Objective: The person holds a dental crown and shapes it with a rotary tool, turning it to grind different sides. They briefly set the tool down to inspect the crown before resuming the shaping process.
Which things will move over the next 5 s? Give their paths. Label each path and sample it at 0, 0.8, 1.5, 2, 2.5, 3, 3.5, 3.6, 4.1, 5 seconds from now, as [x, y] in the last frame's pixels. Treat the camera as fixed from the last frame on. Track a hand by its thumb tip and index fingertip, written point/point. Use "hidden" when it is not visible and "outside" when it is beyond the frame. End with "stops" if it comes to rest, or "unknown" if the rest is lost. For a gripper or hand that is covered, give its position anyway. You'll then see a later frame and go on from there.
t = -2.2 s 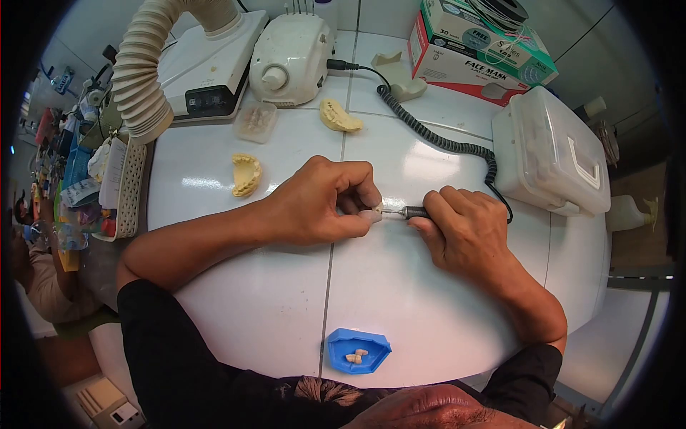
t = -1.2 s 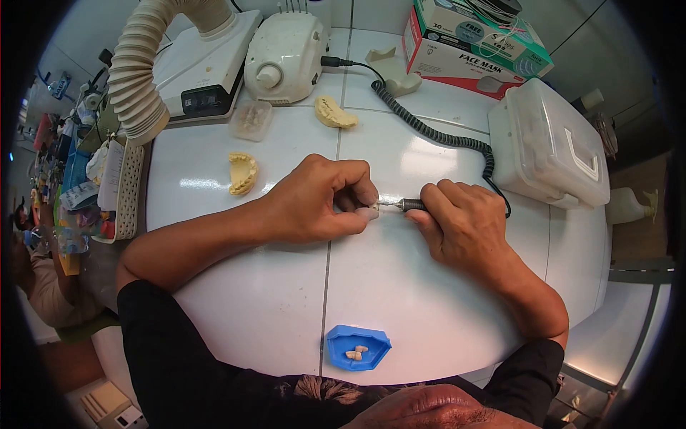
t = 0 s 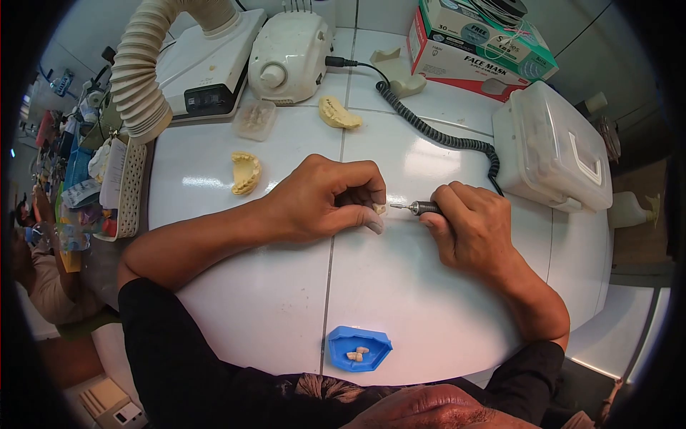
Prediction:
left hand: [375, 223]/[373, 206] [375, 229]/[368, 212] [381, 225]/[362, 210] stops

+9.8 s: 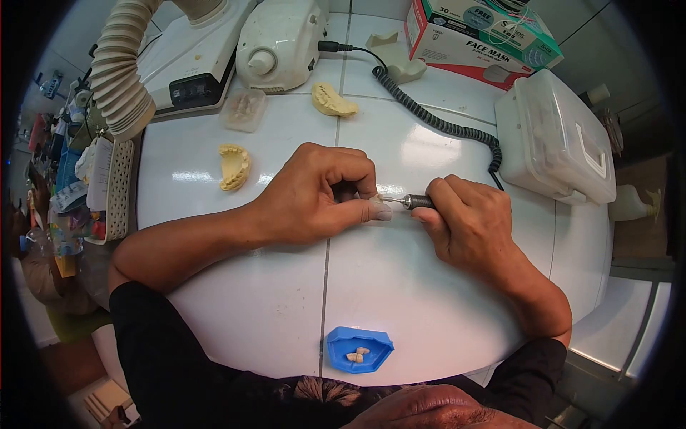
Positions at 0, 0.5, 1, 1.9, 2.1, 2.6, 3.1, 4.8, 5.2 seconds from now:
small ivory dental crown: [375, 197] [375, 198] [379, 198] [363, 189] [359, 187] [361, 180] [366, 179] [374, 174] [375, 176]
corded rotary tool handpiece: [421, 202] [420, 204] [429, 200] [445, 181] stops
left hand: [374, 217]/[358, 208] [373, 217]/[358, 208] [369, 211]/[369, 204] [359, 203]/[340, 195] [360, 199]/[332, 195] [367, 196]/[334, 191] [367, 190]/[346, 187] [371, 187]/[375, 170] [370, 191]/[383, 170]
right hand: [408, 213]/[441, 209] [407, 214]/[440, 210] [415, 208]/[446, 208] [436, 184]/[457, 187] stops

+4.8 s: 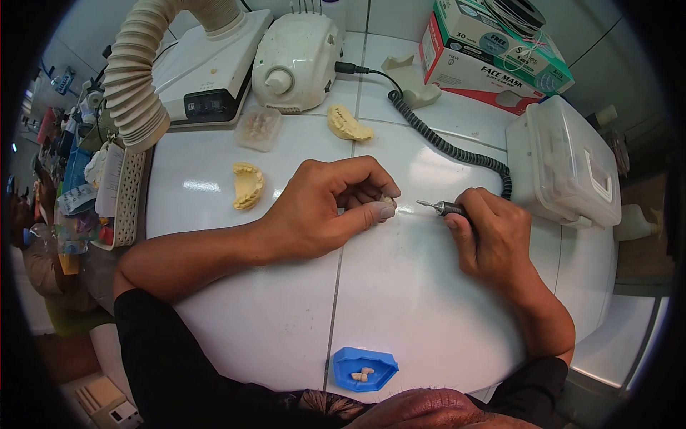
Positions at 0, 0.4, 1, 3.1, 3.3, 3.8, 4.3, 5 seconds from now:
left hand: [384, 213]/[389, 196] [383, 218]/[396, 197] [382, 218]/[400, 200] [382, 227]/[402, 211] [380, 228]/[400, 212] [375, 226]/[402, 213] [381, 217]/[393, 202] [384, 215]/[396, 196]

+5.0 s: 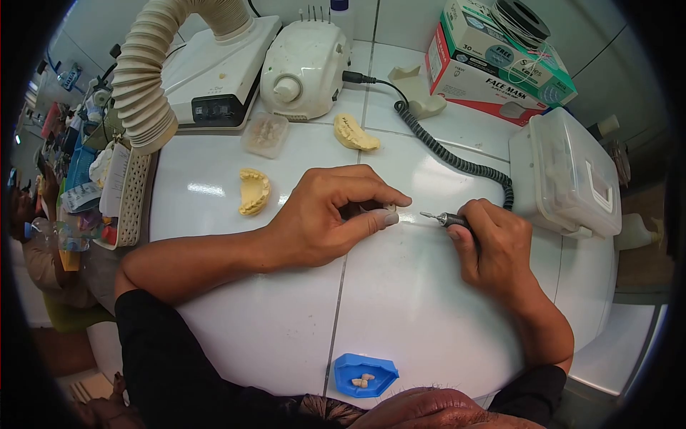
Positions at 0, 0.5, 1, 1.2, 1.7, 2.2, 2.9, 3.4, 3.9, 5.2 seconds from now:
small ivory dental crown: [390, 208] [395, 222] [396, 221] [396, 223] [395, 225] [396, 226] [395, 219] [395, 216] [395, 217] [397, 208]
corded rotary tool handpiece: [456, 221] [442, 231] [441, 230] [441, 231] [439, 231] [441, 233] stops
left hand: [388, 225]/[401, 206] [392, 237]/[391, 215] [391, 236]/[397, 218] [390, 237]/[397, 219] [389, 238]/[394, 221] [390, 237]/[393, 221] [387, 231]/[395, 215] [387, 227]/[396, 212] [388, 229]/[394, 214] [390, 219]/[381, 185]
right hand: [446, 225]/[467, 228] [431, 237]/[457, 239] [430, 238]/[458, 240] [430, 239]/[458, 240] [427, 240]/[457, 241] [429, 240]/[458, 241] [433, 241]/[461, 241] stops

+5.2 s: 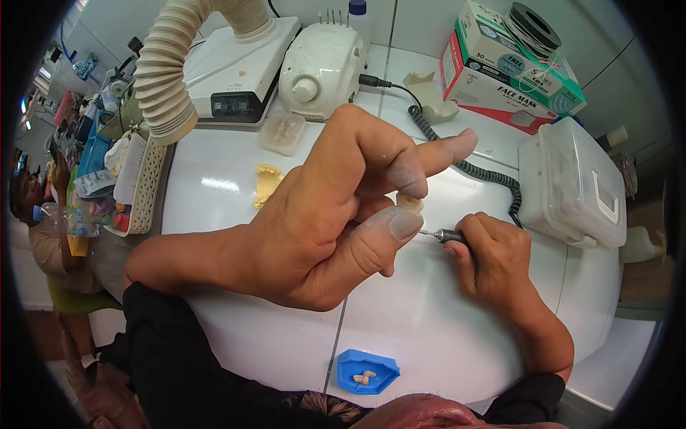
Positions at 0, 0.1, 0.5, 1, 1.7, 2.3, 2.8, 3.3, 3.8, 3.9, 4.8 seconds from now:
small ivory dental crown: [408, 203] [407, 206] [400, 178] [408, 201] [412, 213] [411, 214] [411, 217] [410, 217] [409, 218] [409, 218] [409, 197]
left hand: [402, 214]/[394, 180] [404, 217]/[393, 180] [400, 189]/[395, 172] [404, 215]/[405, 195] [404, 226]/[409, 204] [405, 225]/[410, 209] [404, 228]/[412, 214] [404, 229]/[410, 216] [404, 231]/[407, 217] [404, 231]/[407, 217] [408, 209]/[413, 196]
right hand: [443, 242]/[468, 243] [443, 242]/[468, 243] [441, 242]/[468, 244] [440, 238]/[467, 238] [442, 230]/[465, 234] [439, 228]/[465, 233] [433, 231]/[462, 234] [432, 233]/[462, 235] [431, 232]/[461, 235] [430, 231]/[461, 235] [449, 233]/[472, 240]

